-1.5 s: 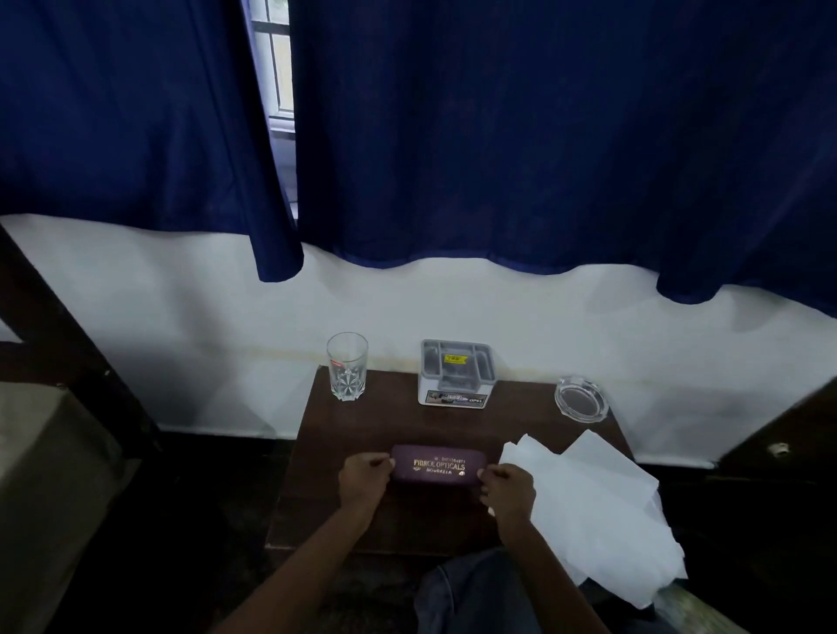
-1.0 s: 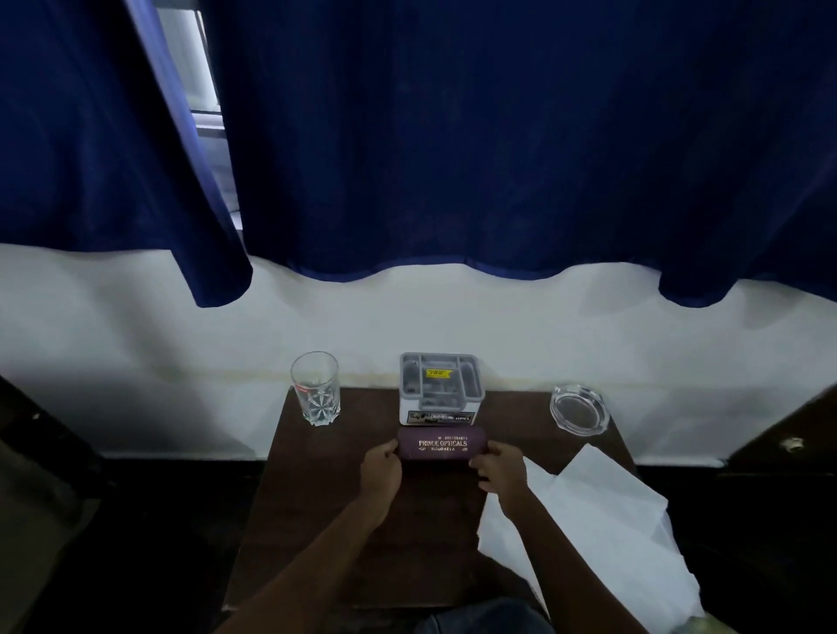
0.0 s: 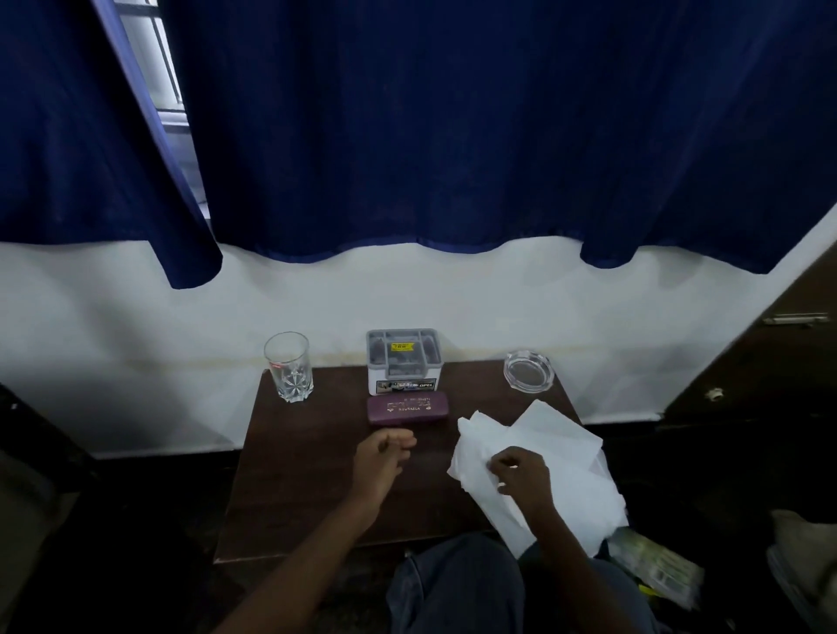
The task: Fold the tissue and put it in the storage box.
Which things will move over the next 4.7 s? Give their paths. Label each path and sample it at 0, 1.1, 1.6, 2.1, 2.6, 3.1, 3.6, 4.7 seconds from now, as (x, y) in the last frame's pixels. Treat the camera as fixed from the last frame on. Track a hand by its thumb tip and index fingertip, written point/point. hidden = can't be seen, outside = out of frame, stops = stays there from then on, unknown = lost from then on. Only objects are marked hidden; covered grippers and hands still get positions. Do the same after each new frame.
white tissue: (549, 484) (473, 454) (490, 463) (483, 441) (463, 443) (479, 447) (473, 440) (446, 388)
left hand: (397, 440)/(414, 436) (458, 432)/(485, 425) (428, 427)/(443, 413) (425, 418)/(433, 414) (467, 381)/(465, 384) (396, 370)/(430, 390) (428, 425)/(430, 392) (408, 377)/(404, 361)
right hand: (490, 466)/(489, 471) (565, 383)/(565, 386) (540, 414)/(531, 395) (540, 415)/(539, 414) (508, 464)/(503, 424) (512, 424)/(493, 402) (514, 448)/(519, 384) (483, 403)/(483, 393)

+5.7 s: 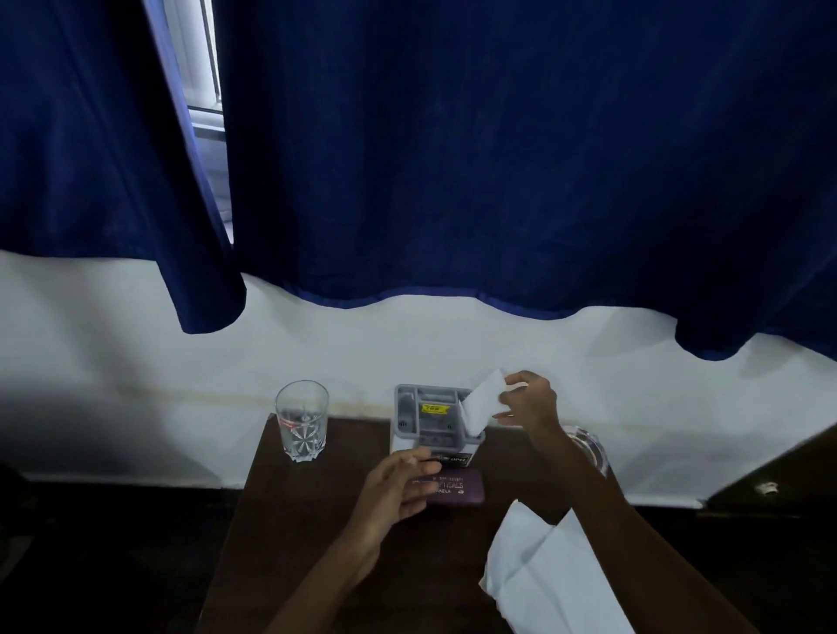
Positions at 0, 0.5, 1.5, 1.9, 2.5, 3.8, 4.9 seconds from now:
white tissue: (484, 400) (477, 411) (485, 417) stops
white tissue: hidden hidden (589, 580) (575, 608) (690, 615) outside outside
left hand: (414, 455)/(433, 456) (420, 470)/(438, 464) (489, 609)/(495, 577) outside/(516, 573) (689, 625)/(668, 572) (580, 610)/(568, 574) (537, 612)/(541, 534)
right hand: (501, 403)/(503, 388) (488, 419)/(493, 396) (517, 609)/(514, 616) (600, 596)/(613, 607) (746, 511)/(783, 531) (741, 607)/(758, 606) (658, 585)/(637, 540)

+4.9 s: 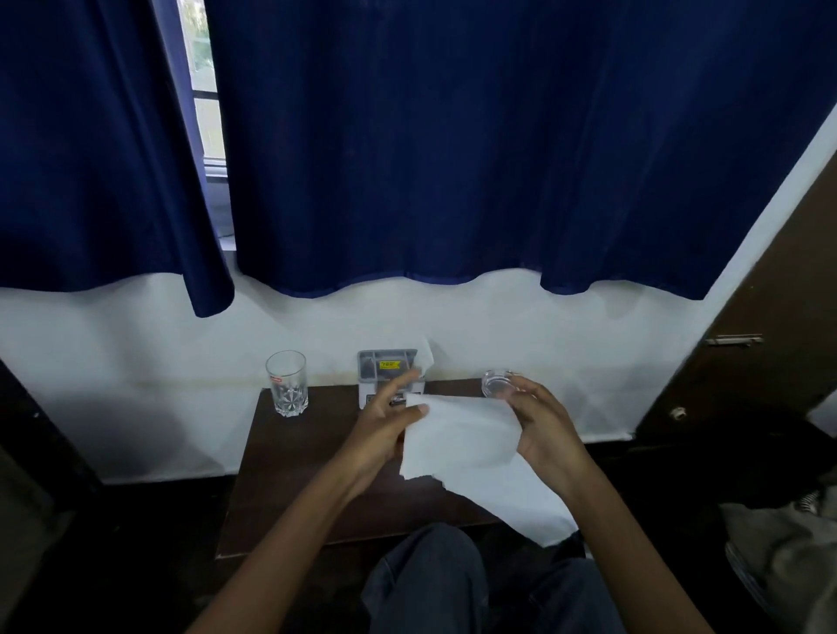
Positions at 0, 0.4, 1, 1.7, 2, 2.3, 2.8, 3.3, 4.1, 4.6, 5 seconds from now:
white tissue: (460, 434) (451, 444) (458, 436) (384, 345) (374, 348) (366, 347) (368, 356) (355, 361) stops
left hand: (427, 408)/(428, 372) (430, 430)/(430, 391) (414, 419)/(415, 423) (333, 376)/(342, 374) (332, 394)/(341, 389) (336, 400)/(344, 392) (343, 397)/(352, 388) (352, 401)/(361, 392) (353, 371)/(352, 357) (411, 451)/(425, 436) (417, 473)/(425, 457)
right hand: (499, 393)/(496, 382) (484, 451)/(479, 399) (490, 420)/(489, 419) (403, 337)/(400, 321) (392, 333)/(389, 321) (384, 334)/(380, 320) (373, 344)/(367, 333) (363, 327)/(365, 334) (436, 378)/(425, 375) (450, 476)/(457, 471) (457, 461)/(455, 468)

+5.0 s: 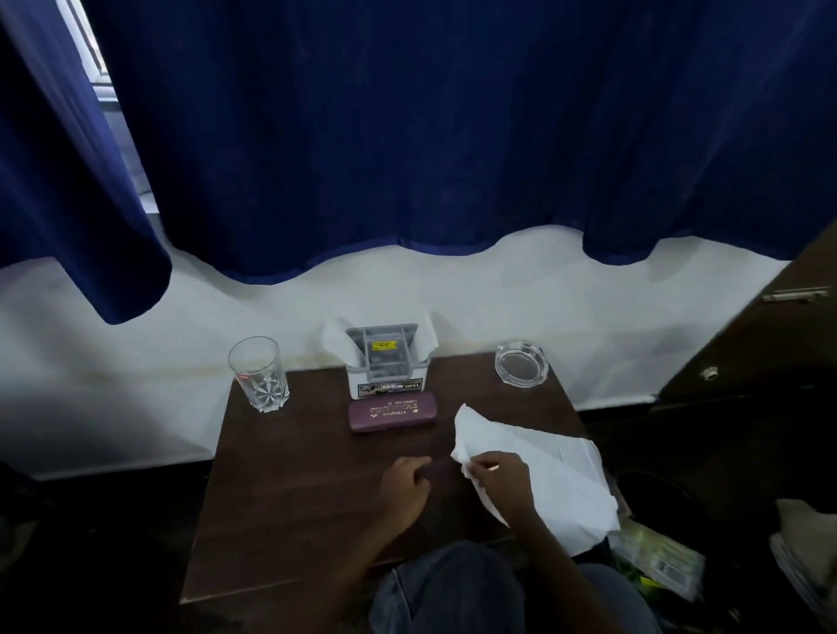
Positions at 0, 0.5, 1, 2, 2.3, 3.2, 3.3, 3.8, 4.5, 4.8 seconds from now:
white tissue: (543, 476) (500, 491) (490, 490) (433, 446) (410, 471) (446, 452) (447, 448) (430, 447) (438, 450) (462, 455)
left hand: (420, 482)/(429, 458) (461, 459)/(466, 460) (460, 458)/(462, 462) (418, 449)/(432, 447) (363, 486)/(397, 466) (371, 495)/(365, 488) (378, 498)/(370, 490) (378, 440)/(388, 436) (395, 415)/(407, 413) (385, 435)/(398, 429)
right hand: (469, 465)/(465, 473) (478, 454)/(475, 456) (492, 452)/(485, 452) (446, 418)/(427, 417) (483, 423)/(467, 415) (473, 467)/(467, 462) (476, 462)/(471, 460) (489, 483)/(487, 490) (472, 468)/(465, 476) (467, 456)/(459, 460)

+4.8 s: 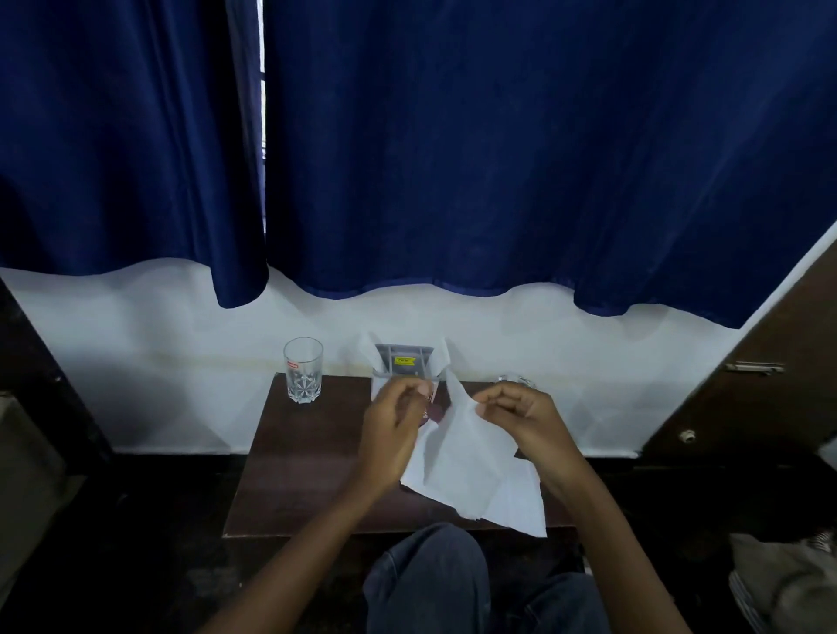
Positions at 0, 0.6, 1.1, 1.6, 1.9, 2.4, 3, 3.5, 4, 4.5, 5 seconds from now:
white tissue: (463, 451) (460, 477) (460, 456) (460, 431) (462, 425) (454, 418) (422, 331) (412, 331) (400, 340) (408, 342) (408, 342)
white tissue: (515, 499) (515, 499) (515, 499) (515, 499) (515, 499) (515, 499) (515, 499) (515, 499) (515, 499) (515, 499) (496, 429)
left hand: (421, 390)/(430, 387) (468, 453)/(492, 442) (463, 490)/(483, 453) (427, 422)/(429, 426) (431, 436)/(428, 426) (414, 416)/(417, 414) (386, 384)/(392, 379) (377, 404)/(387, 397) (378, 411)/(387, 404) (396, 439)/(401, 434) (428, 465)/(424, 465)
right hand: (476, 407)/(472, 404) (474, 410)/(469, 389) (486, 413)/(490, 412) (503, 431)/(513, 423) (503, 434)/(513, 426) (486, 436)/(480, 419) (455, 332)/(454, 325) (429, 317)/(418, 312) (418, 335)/(406, 331) (435, 374)/(422, 346) (465, 441)/(463, 410)

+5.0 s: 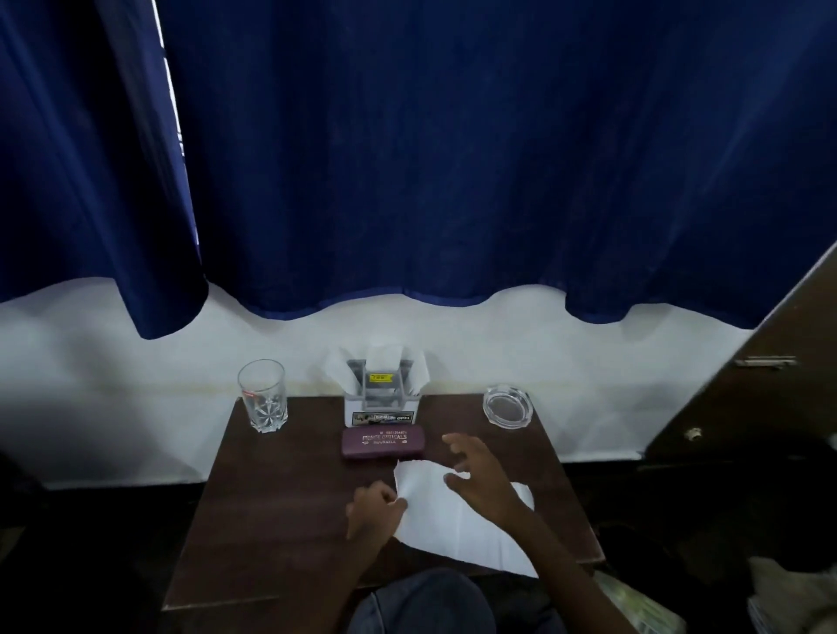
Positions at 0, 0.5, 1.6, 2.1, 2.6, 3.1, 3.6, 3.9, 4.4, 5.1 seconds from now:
white tissue: (460, 518) (442, 455) (496, 574) (491, 546) (489, 558) (506, 562) (504, 549) (498, 546) (510, 546) (507, 540)
left hand: (406, 502)/(401, 504) (422, 443)/(450, 441) (434, 534)/(473, 527) (458, 571)/(466, 564) (452, 556)/(456, 549) (453, 555)/(459, 579) (492, 595)/(498, 567) (473, 575)/(481, 564) (468, 583)/(481, 570) (448, 560)/(463, 548)
right hand: (445, 477)/(443, 439) (504, 492)/(503, 445) (555, 566)/(538, 555) (549, 574)/(551, 558) (559, 565)/(552, 567) (563, 565)/(567, 577) (574, 542)/(556, 522) (546, 552)/(513, 553) (554, 580)/(538, 560) (565, 577)/(536, 563)

